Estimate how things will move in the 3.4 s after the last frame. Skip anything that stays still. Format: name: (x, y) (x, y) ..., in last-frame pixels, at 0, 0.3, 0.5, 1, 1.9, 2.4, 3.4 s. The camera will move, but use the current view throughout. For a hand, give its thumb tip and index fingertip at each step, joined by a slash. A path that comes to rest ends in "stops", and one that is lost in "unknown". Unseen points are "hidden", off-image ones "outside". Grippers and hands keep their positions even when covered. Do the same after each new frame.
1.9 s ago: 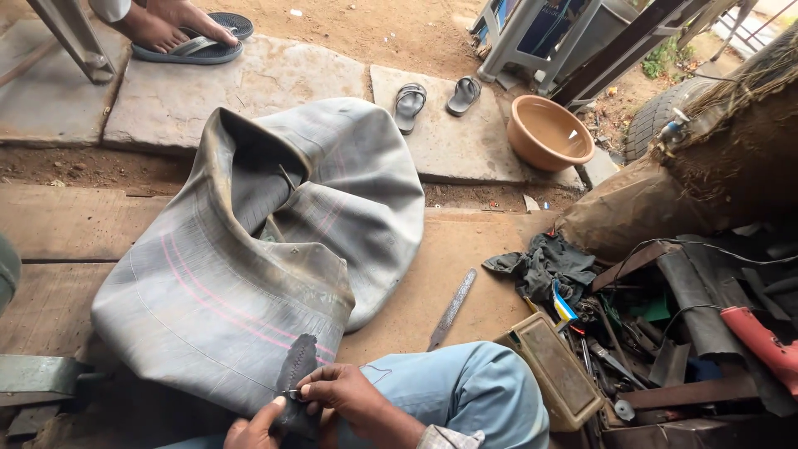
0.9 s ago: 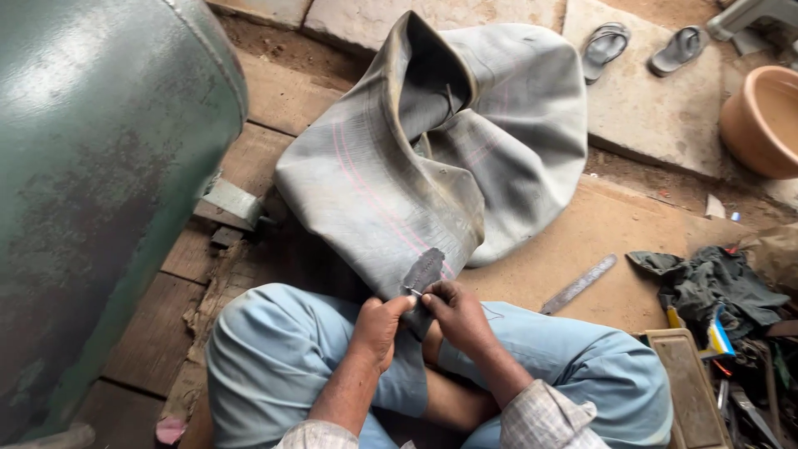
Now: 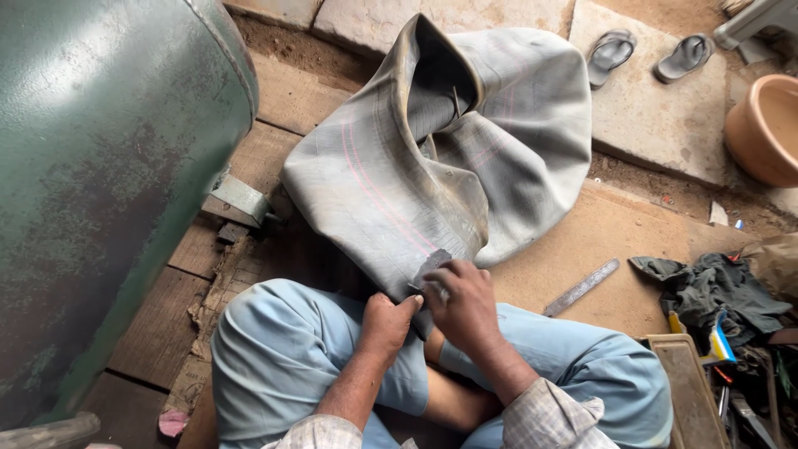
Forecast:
grey rubber inner tube: (436, 165) (442, 159) (441, 165) (443, 158) (362, 198) (379, 220) (420, 297)
needle with pink thread: (415, 288) (416, 276) (416, 268) (417, 250) (387, 199) (304, 54) (244, 122)
left hand: (421, 297)/(423, 303) (423, 294)/(414, 317) (423, 294)/(411, 317) (423, 293)/(424, 292) (427, 293)/(430, 294) (424, 291)/(424, 297) (402, 265)/(399, 283)
right hand: (426, 291)/(429, 282) (422, 286)/(427, 287) (419, 290)/(425, 283) (411, 253)/(410, 256) (442, 72)/(398, 87) outside/(391, 38) (378, 58)/(348, 95)

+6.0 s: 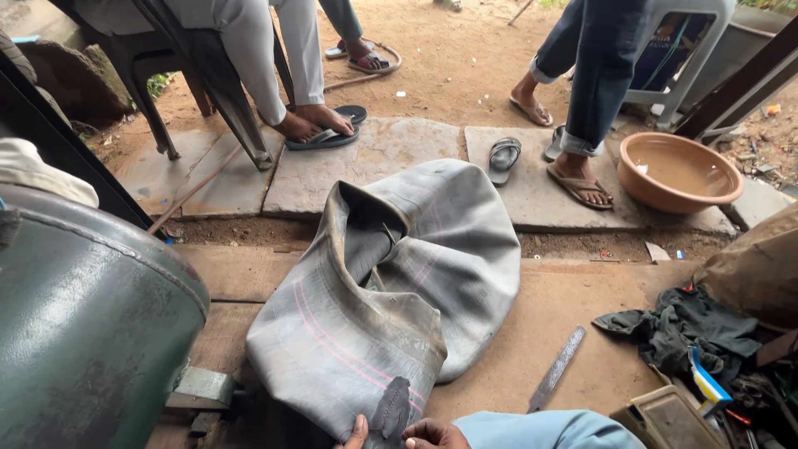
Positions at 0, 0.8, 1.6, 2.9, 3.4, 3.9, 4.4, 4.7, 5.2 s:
needle with pink thread: hidden (399, 438) (392, 436) (390, 418) (378, 426) (378, 435) stops
right hand: (408, 437)/(407, 433) outside (393, 443)/(396, 444) (392, 430)/(394, 428) (381, 435)/(381, 435) (381, 443)/(382, 443) stops

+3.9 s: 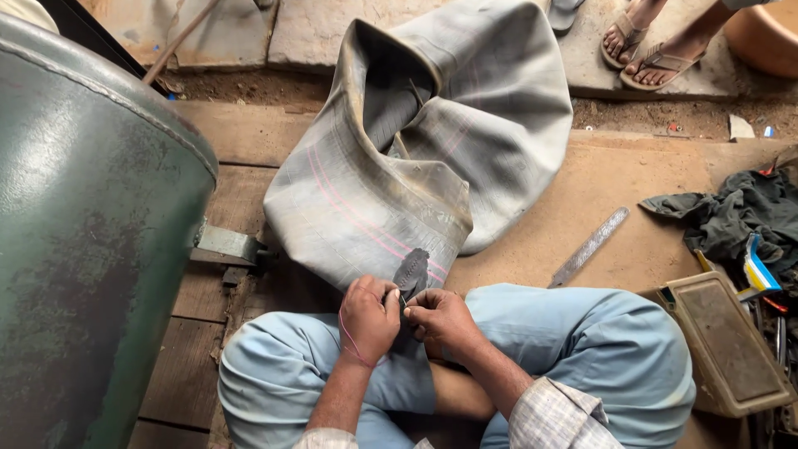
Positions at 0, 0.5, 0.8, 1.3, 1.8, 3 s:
left hand: (395, 290)/(393, 291) (393, 288)/(391, 290) (394, 290)/(391, 294) (394, 292)/(391, 296) (395, 296)/(393, 300) (211, 323)/(197, 292)
right hand: (407, 311)/(407, 310) (406, 310)/(406, 311) (404, 309)/(405, 310) (402, 308)/(404, 310) (400, 304)/(403, 306) (536, 274)/(534, 264)

